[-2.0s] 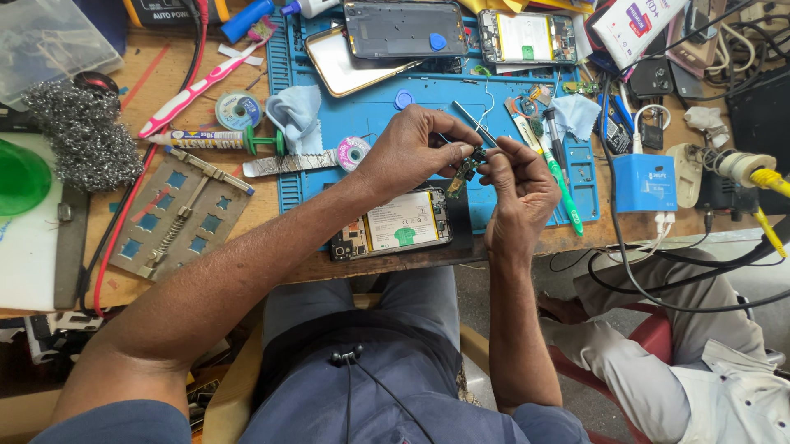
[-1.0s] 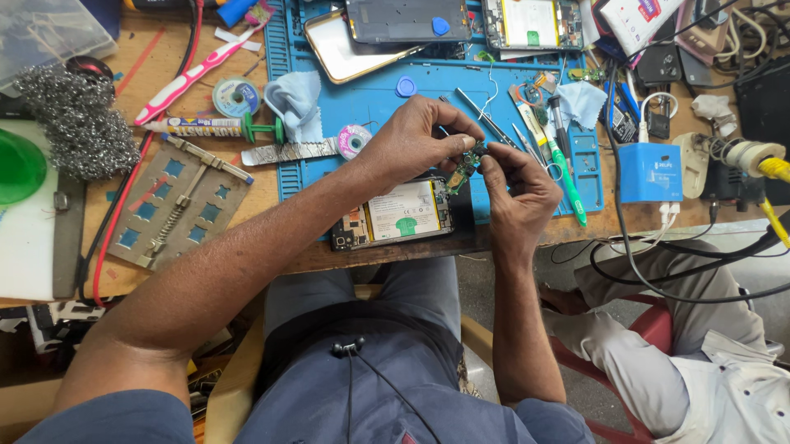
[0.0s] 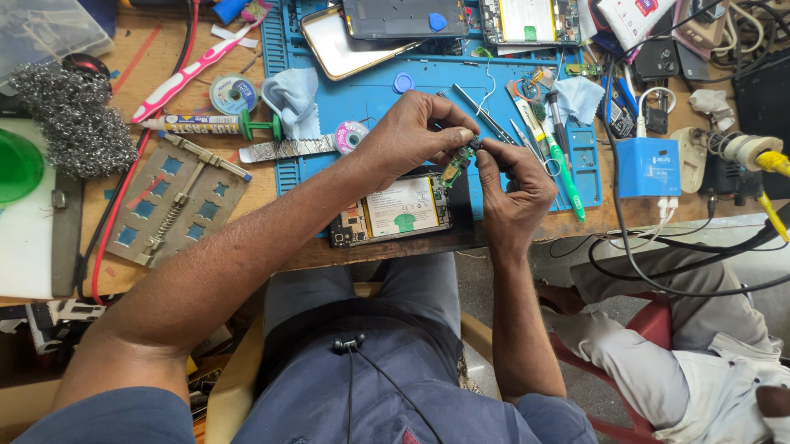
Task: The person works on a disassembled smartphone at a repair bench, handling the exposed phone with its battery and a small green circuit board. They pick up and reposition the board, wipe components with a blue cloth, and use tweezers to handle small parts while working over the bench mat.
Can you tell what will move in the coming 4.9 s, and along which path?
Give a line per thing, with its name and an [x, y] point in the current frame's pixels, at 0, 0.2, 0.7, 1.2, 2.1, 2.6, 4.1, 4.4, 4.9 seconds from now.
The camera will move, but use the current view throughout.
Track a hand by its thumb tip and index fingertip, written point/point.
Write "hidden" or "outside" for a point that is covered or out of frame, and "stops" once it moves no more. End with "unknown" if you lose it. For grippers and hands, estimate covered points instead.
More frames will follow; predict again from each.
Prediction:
small green circuit board: [460, 163] [461, 164] [460, 163] [475, 144] [472, 142] [478, 143] stops
left hand: [470, 135]/[475, 135] [470, 136]/[475, 138] [472, 139]/[474, 141] [473, 107]/[472, 123] [473, 141]/[480, 138] [472, 143]/[485, 134] stops
right hand: [481, 152]/[488, 140] [481, 153]/[489, 140] [483, 152]/[491, 139] [490, 153]/[496, 141] [484, 155]/[489, 144] [497, 149]/[502, 139] stops

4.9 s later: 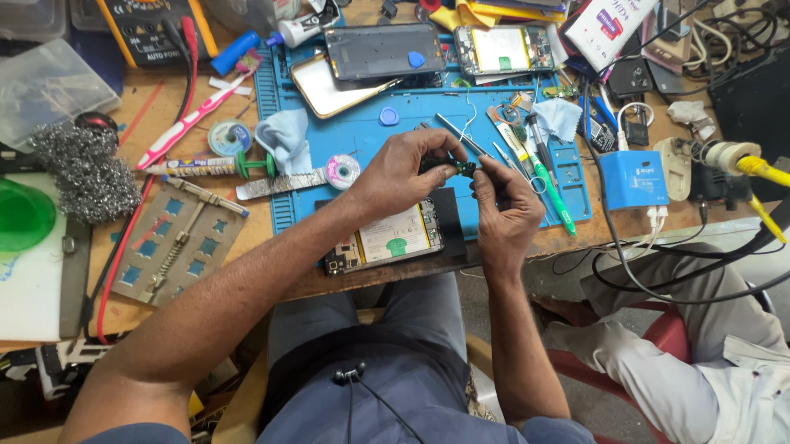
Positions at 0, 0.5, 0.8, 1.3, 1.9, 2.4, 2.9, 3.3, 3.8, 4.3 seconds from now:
left hand: [452, 173]/[459, 161] [453, 170]/[460, 159] [455, 167]/[460, 156] [453, 169]/[459, 157] [455, 171]/[463, 155] [449, 167]/[452, 158] [451, 172]/[450, 168] [449, 182]/[470, 171] [462, 175]/[472, 152] [459, 174]/[473, 151]
right hand: [477, 172]/[483, 157] [472, 167]/[476, 157] [475, 170]/[478, 155] [474, 172]/[481, 151] [483, 157]/[482, 151] [483, 160]/[487, 160] [471, 168]/[471, 168] [482, 165]/[485, 156] [478, 169]/[491, 158] [478, 176]/[487, 162]

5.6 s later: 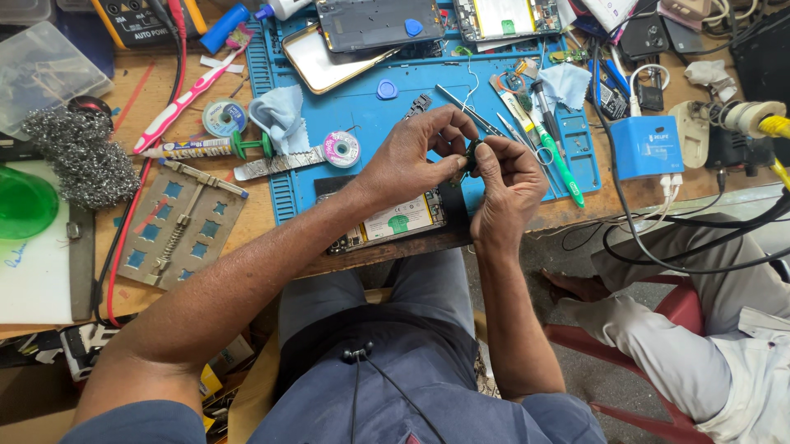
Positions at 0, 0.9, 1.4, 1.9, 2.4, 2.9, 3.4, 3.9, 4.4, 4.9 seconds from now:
small green circuit board: [469, 159] [461, 148] [456, 137] [430, 95] [428, 28] [479, 4] outside outside stops
dark phone back cover with blue pick: [380, 21] [380, 21] [380, 21] [380, 21] [380, 21] [391, 20] outside [352, 37] [328, 9] [199, 78]
gold-edged pale phone case: [326, 62] [326, 62] [326, 62] [326, 62] [326, 62] [326, 62] [326, 62] [399, 13] outside [265, 44]
left hand: [462, 162]/[469, 143] [453, 149]/[467, 130] [446, 140]/[465, 119] [424, 106]/[443, 79] [418, 27]/outside [373, 50]/outside outside [338, 74]/outside [315, 62]/outside [203, 141]/[156, 24]
right hand: [481, 148]/[488, 140] [476, 145]/[475, 137] [463, 139]/[461, 132] [472, 122]/[472, 122] [437, 69]/[437, 39] [475, 27]/[474, 16] [526, 6]/outside [513, 12]/[516, 1] [516, 29]/[515, 11] [519, 18]/[522, 5]

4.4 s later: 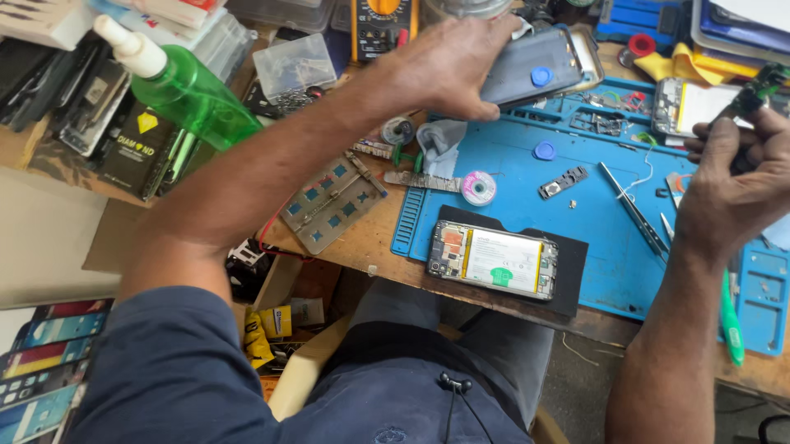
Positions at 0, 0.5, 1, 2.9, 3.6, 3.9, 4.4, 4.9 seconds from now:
small green circuit board: [755, 99] [753, 101] outside hidden [735, 318] [770, 344] [769, 350] [759, 344]
dark phone back cover with blue pick: [521, 69] [395, 98] [405, 101] hidden [387, 102] stops
gold-edged pale phone case: [583, 59] [455, 87] [460, 98] hidden [452, 95] stops
opened smartphone with exposed battery and black pad: [492, 260] [492, 260] [492, 260] [461, 117] [507, 250] [486, 245] stops
left hand: [489, 110]/[509, 15] [376, 144]/[386, 54] [394, 136]/[416, 61] [476, 115]/[464, 111] [507, 270]/[538, 245] [640, 212]/[659, 215] [656, 193]/[667, 193] [676, 180]/[672, 171]
right hand: [724, 135]/[731, 117] [732, 126]/[740, 114] outside outside [726, 323]/[748, 318] [744, 340]/[764, 337] [743, 343]/[769, 342] [738, 342]/[767, 344]

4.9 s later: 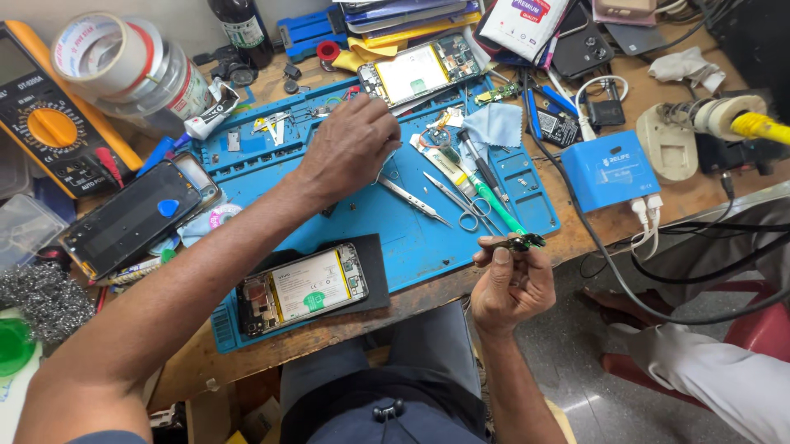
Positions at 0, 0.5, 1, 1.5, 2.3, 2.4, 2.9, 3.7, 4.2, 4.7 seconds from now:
small green circuit board: [516, 242] [520, 242] [613, 238] [439, 228] [446, 229] [448, 216] [444, 178] [547, 83] [484, 155] [284, 168]
green and white toothbrush: [494, 203] [494, 203] [494, 203] [494, 203] [443, 198] [445, 195] [443, 222] stops
light blue wiping cloth: [494, 125] [494, 125] [494, 125] [494, 125] [494, 125] [494, 125] [494, 125] [516, 117] [503, 119] [503, 119]
black and silver precision screwdriver: [481, 165] [481, 165] [481, 165] [481, 165] [481, 165] [481, 165] [463, 153] [484, 164] stops
tiny black phone component: hidden [385, 140] [276, 173] [261, 171] [268, 173] [269, 172] [269, 171] [273, 175] [273, 174] [281, 188]
left hand: [399, 148]/[391, 144] [382, 129]/[376, 129] [276, 169]/[274, 161] [262, 176]/[252, 175] [270, 179]/[262, 176] [271, 179]/[263, 177] [270, 179]/[265, 176] [270, 177]/[270, 171] [270, 180]/[269, 177] [276, 195]/[287, 193]
right hand: [505, 249]/[520, 239] [509, 247]/[521, 234] [583, 248]/[590, 241] [448, 239]/[449, 228] [445, 237]/[445, 228] [450, 229]/[450, 219] [456, 189]/[456, 177] [545, 105]/[550, 93] [489, 167]/[488, 155] [305, 187]/[312, 177]

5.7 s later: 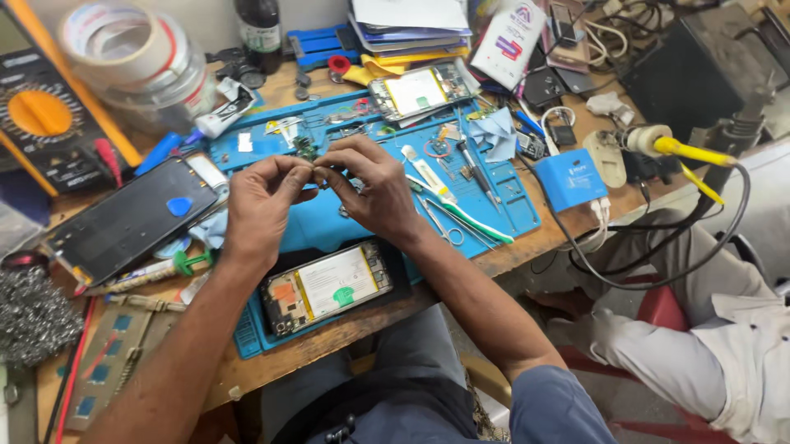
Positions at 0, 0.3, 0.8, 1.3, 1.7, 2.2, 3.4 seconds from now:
small green circuit board: [306, 154] [317, 171] [316, 167] [323, 177] [321, 174] [326, 176] [329, 180]
left hand: [307, 170]/[315, 169] [320, 180]/[315, 174] [322, 184]/[303, 150] [329, 192]/[311, 158] [328, 190]/[311, 156] [329, 193]/[314, 158] [332, 197]/[317, 161]
right hand: [324, 172]/[323, 159] [348, 150]/[349, 144] [333, 154]/[340, 152] [327, 161]/[332, 158] [328, 163]/[326, 154] [332, 160]/[333, 151] [333, 157]/[331, 162]

